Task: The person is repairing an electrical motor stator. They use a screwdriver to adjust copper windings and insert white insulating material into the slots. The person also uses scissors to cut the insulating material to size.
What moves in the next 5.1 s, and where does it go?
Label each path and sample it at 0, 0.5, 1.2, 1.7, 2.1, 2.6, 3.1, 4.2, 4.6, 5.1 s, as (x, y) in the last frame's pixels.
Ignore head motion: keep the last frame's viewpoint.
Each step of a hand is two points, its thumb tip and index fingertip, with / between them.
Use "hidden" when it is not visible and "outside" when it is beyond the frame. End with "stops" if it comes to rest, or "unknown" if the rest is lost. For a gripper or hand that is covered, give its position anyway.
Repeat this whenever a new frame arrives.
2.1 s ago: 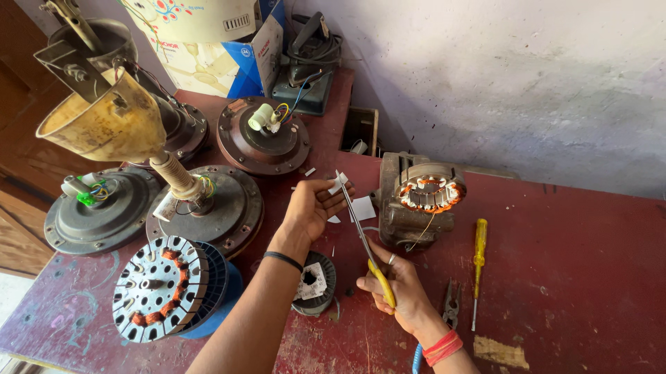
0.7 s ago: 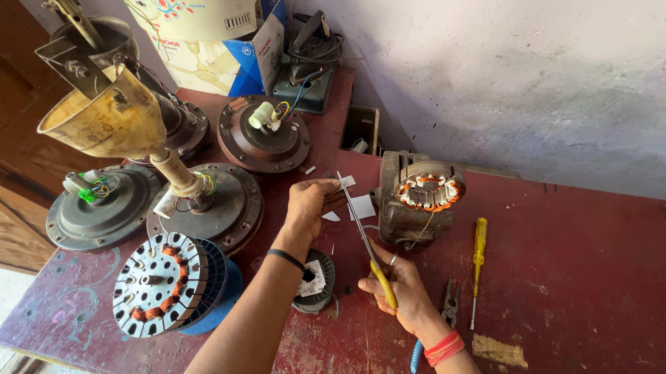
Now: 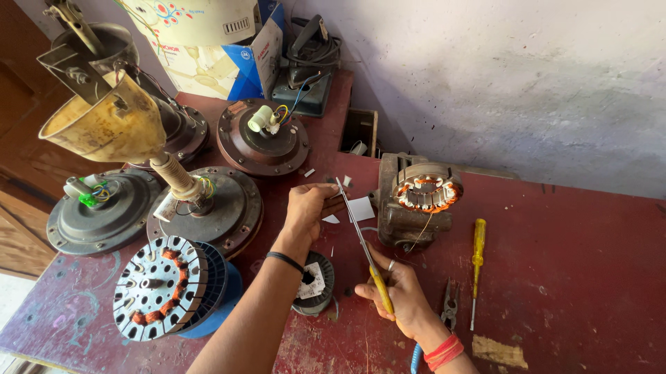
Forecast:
yellow-handled scissors: (370, 260) (480, 253) (522, 292) (528, 302) stops
small white insulating paper strip: (336, 188) (322, 184) (368, 207) (411, 234) (408, 238) hidden hidden (418, 210) stops
left hand: (333, 186)/(339, 188) (322, 182)/(327, 182) (368, 203)/(367, 201) (405, 229)/(406, 225) (410, 240)/(412, 230) (414, 231)/(420, 220) (409, 227)/(418, 220) (404, 216)/(410, 186) (411, 213)/(411, 192) (409, 210)/(413, 191)
right hand: (358, 291)/(363, 246) (461, 299)/(493, 250) (517, 328)/(532, 294) (424, 249)/(428, 219) (419, 250)/(415, 236) (427, 236)/(424, 224) (434, 229)/(431, 221) (420, 218)/(425, 216) (418, 217)/(424, 214) (417, 210)/(421, 212)

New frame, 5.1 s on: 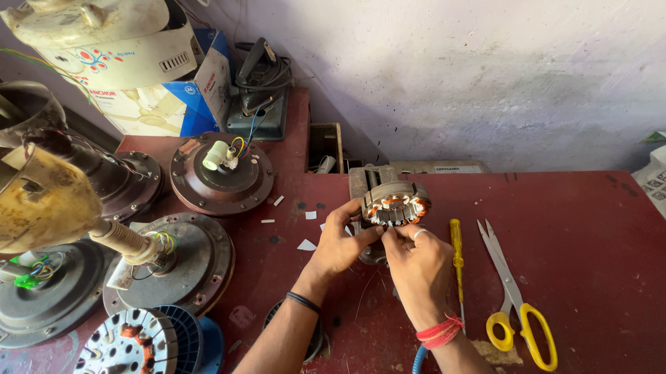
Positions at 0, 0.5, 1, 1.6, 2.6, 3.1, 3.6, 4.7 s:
small white insulating paper strip: (390, 224) (394, 228) (399, 232) (411, 232) (402, 223) stops
left hand: (381, 231)/(382, 210) (379, 229)/(381, 212) (384, 234)/(380, 207) (400, 229)/(390, 200) stops
right hand: (389, 229)/(394, 230) (390, 228)/(393, 231) (401, 236)/(404, 233) (410, 239)/(416, 230) (405, 232)/(408, 222) (404, 230)/(407, 221) (405, 233)/(405, 223) (409, 234)/(413, 221)

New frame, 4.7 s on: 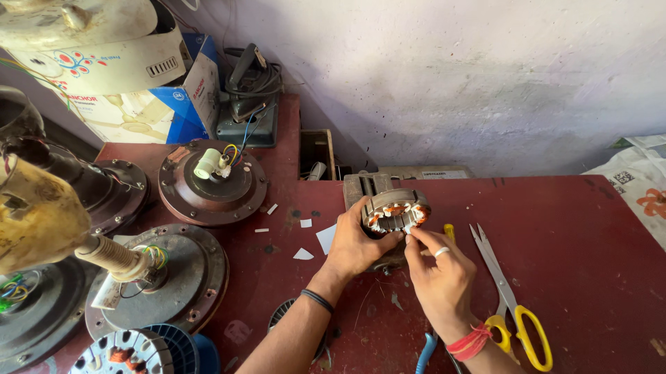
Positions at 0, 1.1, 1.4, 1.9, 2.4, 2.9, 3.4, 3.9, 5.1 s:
yellow screwdriver: (450, 233) (450, 233) (450, 233) (450, 233) (450, 233) (450, 233) (450, 233) (491, 255) (413, 299)
small white insulating paper strip: (408, 231) (406, 232) (405, 232) (405, 231) (466, 212) (443, 233) (443, 233) (443, 233) hidden
left hand: (400, 235)/(389, 209) (400, 236)/(388, 208) (399, 235)/(387, 207) (402, 236)/(388, 209) (394, 236)/(390, 206) (393, 245)/(390, 212) (391, 239)/(389, 212) (386, 234)/(386, 212) (352, 230)/(368, 196)
right hand: (410, 241)/(414, 228) (405, 243)/(409, 230) (405, 242)/(410, 232) (404, 240)/(409, 231) (457, 221)/(458, 211) (446, 282)/(443, 280) (470, 297)/(478, 293) (456, 261)/(456, 259) (423, 235)/(419, 226)

